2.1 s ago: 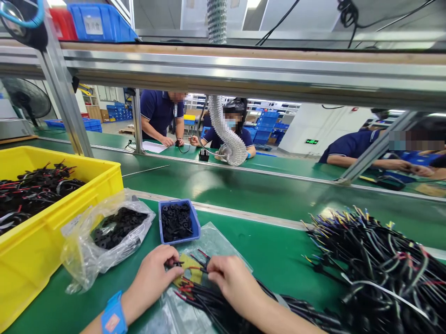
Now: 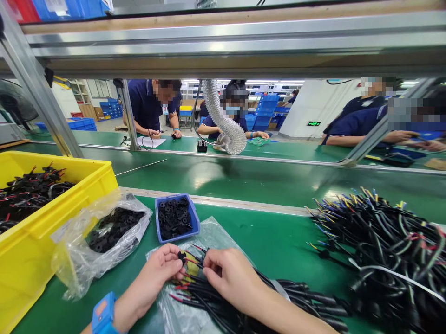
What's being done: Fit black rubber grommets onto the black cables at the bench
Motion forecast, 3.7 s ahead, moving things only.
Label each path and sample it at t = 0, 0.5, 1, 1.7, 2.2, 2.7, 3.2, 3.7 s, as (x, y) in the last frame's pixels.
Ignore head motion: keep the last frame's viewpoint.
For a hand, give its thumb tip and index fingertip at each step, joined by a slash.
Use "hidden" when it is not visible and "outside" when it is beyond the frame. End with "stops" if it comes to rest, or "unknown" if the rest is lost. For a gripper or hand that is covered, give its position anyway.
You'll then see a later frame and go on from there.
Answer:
tied bundle of black cables: (247, 302) (247, 304) (264, 301) (253, 312) (246, 305) (246, 305) (242, 303) (228, 302)
black rubber grommet: (182, 257) (193, 270) (203, 289) (206, 275) (207, 253) hidden hidden hidden
left hand: (188, 262)/(183, 258) (191, 277)/(197, 272) (199, 288)/(202, 294) (207, 287)/(205, 280) (179, 232)/(183, 225) (183, 228)/(182, 234) (176, 235)/(181, 236) (177, 254)/(177, 254)
right hand: (210, 270)/(206, 279) (207, 275)/(210, 284) (210, 292)/(219, 304) (211, 280)/(219, 293) (218, 261)/(217, 261) (212, 285)/(205, 281) (212, 275)/(206, 281) (211, 267)/(206, 272)

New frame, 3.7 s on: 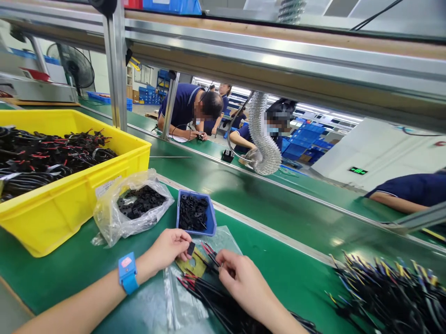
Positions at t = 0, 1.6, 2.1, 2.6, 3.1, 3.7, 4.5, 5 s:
tied bundle of black cables: (233, 308) (208, 284) (214, 259) (210, 292) (230, 310) (237, 309) (232, 305) (227, 301)
black rubber grommet: (191, 248) (205, 258) (209, 263) (214, 269) (211, 271) (218, 253) hidden hidden
left hand: (194, 245)/(193, 245) (201, 264)/(210, 256) (216, 275)/(216, 274) (212, 277)/(214, 267) (208, 284)/(214, 269) (188, 218)/(197, 216) (194, 218)/(196, 223) (198, 220)/(198, 225)

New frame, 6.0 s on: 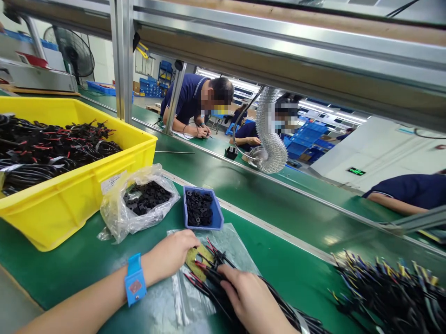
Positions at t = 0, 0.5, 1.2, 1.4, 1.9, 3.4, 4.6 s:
tied bundle of black cables: (254, 302) (271, 312) (274, 315) (263, 319) (264, 318) (272, 318) (270, 314)
black rubber grommet: hidden hidden hidden hidden hidden (206, 246) (220, 274)
left hand: (190, 245)/(201, 254) (191, 253)/(196, 261) (193, 252)/(193, 259) (195, 254)/(191, 260) (193, 254)/(191, 263) (212, 255)/(205, 244) (219, 280)/(220, 275)
right hand: (228, 281)/(217, 278) (229, 290)/(212, 272) (227, 283)/(215, 286) (224, 277)/(218, 276) (222, 275)/(222, 282) (217, 272)/(223, 289) (223, 271)/(232, 293)

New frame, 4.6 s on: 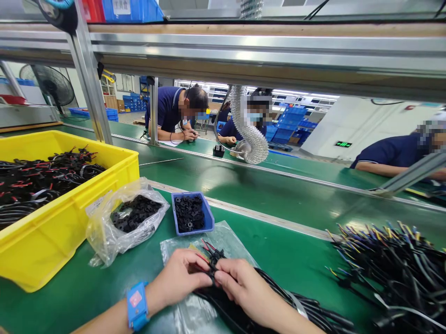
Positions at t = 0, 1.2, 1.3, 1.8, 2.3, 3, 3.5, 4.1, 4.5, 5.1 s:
tied bundle of black cables: (261, 304) (267, 311) (269, 312) (263, 319) (268, 311) (261, 304) (269, 311) (260, 307) (257, 307) (279, 307)
black rubber grommet: (213, 275) (228, 244) (226, 246) hidden hidden hidden hidden hidden hidden hidden
black rubber grommet: hidden hidden hidden hidden (200, 245) (199, 244) (217, 273) (219, 268) (217, 268) hidden
left hand: (212, 282)/(212, 276) (188, 224)/(199, 218) (190, 215)/(198, 215) (187, 215)/(192, 220) (204, 249)/(200, 243) (203, 250)/(199, 244) (215, 274)/(219, 279) (216, 275)/(217, 270) (213, 281)/(218, 267) (195, 228)/(194, 235)
right hand: (215, 271)/(225, 291) (237, 256)/(229, 255) (240, 256)/(230, 252) (227, 265)/(216, 260) (224, 261)/(221, 265) (223, 267)/(216, 273) (220, 271)/(229, 289) (223, 271)/(223, 288) (222, 269)/(224, 287) (225, 278)/(218, 284)

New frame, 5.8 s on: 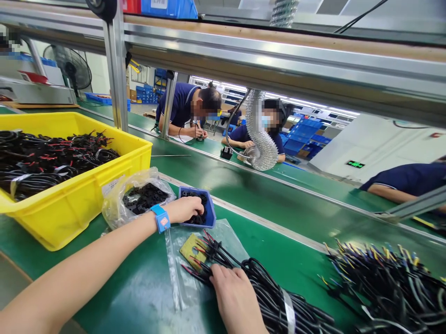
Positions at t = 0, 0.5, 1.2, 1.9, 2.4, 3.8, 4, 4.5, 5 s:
black rubber grommet: hidden (189, 231) (187, 242) (193, 240) (195, 244) (209, 265) (208, 264) (208, 263) (209, 267)
left hand: (197, 213)/(202, 218) (194, 230)/(202, 224) (187, 245)/(193, 246) (193, 246)/(195, 241) (196, 251)/(197, 246) (207, 262)/(210, 269) (206, 263)/(207, 267) (205, 267)/(208, 264) (207, 278)/(210, 266)
right hand: (217, 274)/(212, 281) (220, 280)/(208, 262) (218, 263)/(210, 261) (217, 262)/(217, 270) (216, 264)/(213, 275) (215, 262)/(216, 279) (216, 265)/(214, 279) (219, 268)/(213, 276) (217, 270)/(209, 274)

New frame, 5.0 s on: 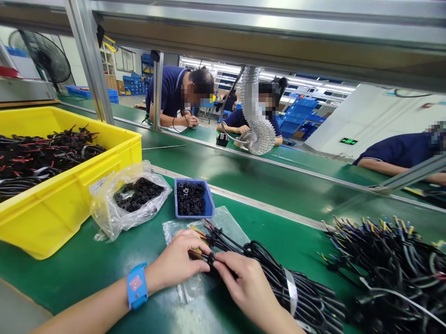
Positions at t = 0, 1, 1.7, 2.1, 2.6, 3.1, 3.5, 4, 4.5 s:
black rubber grommet: (210, 259) (240, 230) hidden hidden hidden hidden hidden hidden hidden
left hand: (209, 269)/(211, 258) (198, 206)/(199, 205) (189, 196)/(192, 199) (188, 193)/(190, 198) (189, 193)/(191, 196) (184, 196)/(191, 199) (177, 250)/(189, 251) (178, 241)/(184, 249) (174, 242)/(181, 248)
right hand: (218, 261)/(210, 265) (244, 238)/(237, 242) (230, 278)/(212, 263) (233, 286)/(218, 273) (225, 258)/(214, 254) (226, 258)/(216, 259) (227, 254)/(217, 252) stops

